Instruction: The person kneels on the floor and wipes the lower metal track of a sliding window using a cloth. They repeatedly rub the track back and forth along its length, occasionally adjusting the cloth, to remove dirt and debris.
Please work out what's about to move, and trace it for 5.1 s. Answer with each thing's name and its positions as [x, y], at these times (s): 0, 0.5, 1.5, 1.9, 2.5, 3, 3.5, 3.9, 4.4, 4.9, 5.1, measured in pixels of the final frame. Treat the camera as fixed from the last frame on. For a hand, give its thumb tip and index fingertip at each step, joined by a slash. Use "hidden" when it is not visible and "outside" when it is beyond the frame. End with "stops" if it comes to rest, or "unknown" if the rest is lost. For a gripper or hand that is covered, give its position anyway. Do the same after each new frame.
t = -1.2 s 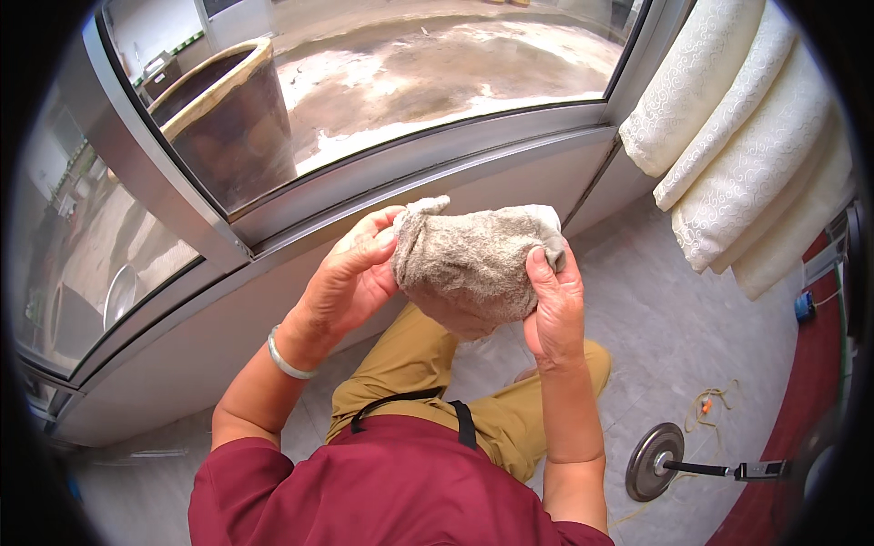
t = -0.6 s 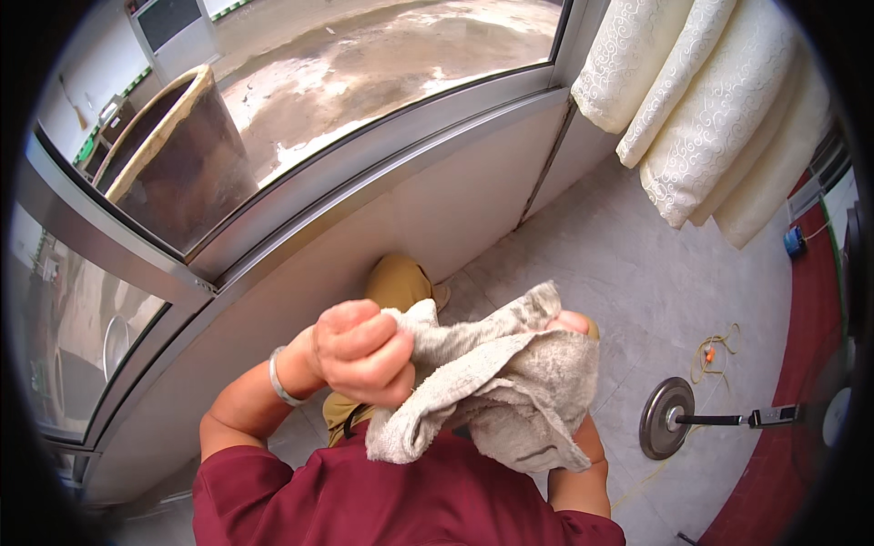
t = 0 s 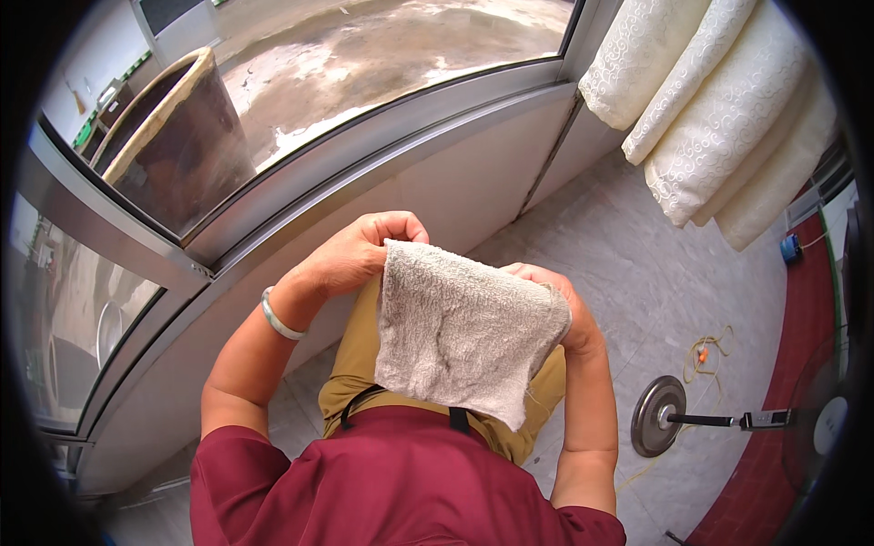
beige cleaning cloth: [462, 328] [475, 240] [424, 166] [501, 125] [554, 78] [514, 115] [355, 193] [269, 253] [289, 233] [195, 284] [132, 293]
left hand: [428, 253]/[423, 252] [324, 230]/[313, 192] [403, 166]/[400, 153] [490, 127]/[483, 112] [560, 90]/[554, 84] [492, 119]/[492, 113] [327, 213]/[323, 203] [241, 277]/[245, 252] [271, 247]/[264, 232] [166, 298]/[161, 269] [168, 277]/[119, 272]
right hand: [514, 303]/[502, 281] [480, 254]/[477, 203] [504, 284]/[502, 282] [486, 281]/[484, 278] [484, 290]/[486, 289] [491, 291]/[491, 290] [501, 308]/[502, 306] [500, 309]/[502, 306] [492, 308]/[495, 308] stops

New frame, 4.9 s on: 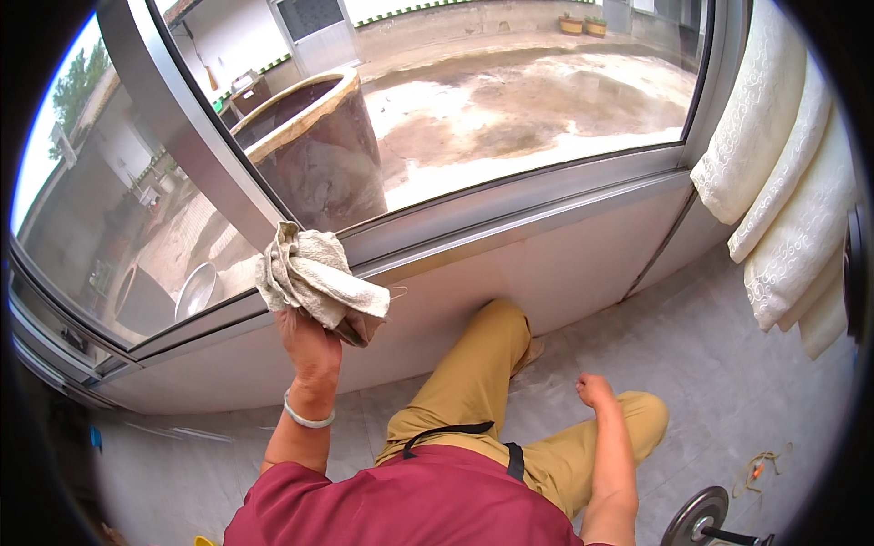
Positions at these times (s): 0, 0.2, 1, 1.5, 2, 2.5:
beige cleaning cloth: [320, 281] [258, 268] [407, 225] [544, 178] [628, 156] [662, 153]
left hand: [288, 283]/[290, 258] [298, 267]/[251, 246] [421, 264]/[427, 219] [561, 221]/[568, 177] [646, 190]/[646, 155] [677, 192]/[682, 149]
right hand: [577, 384]/[579, 382] [579, 385]/[581, 384] [561, 383]/[564, 381] [542, 369]/[543, 366] [544, 385]/[541, 383] [555, 381]/[560, 376]

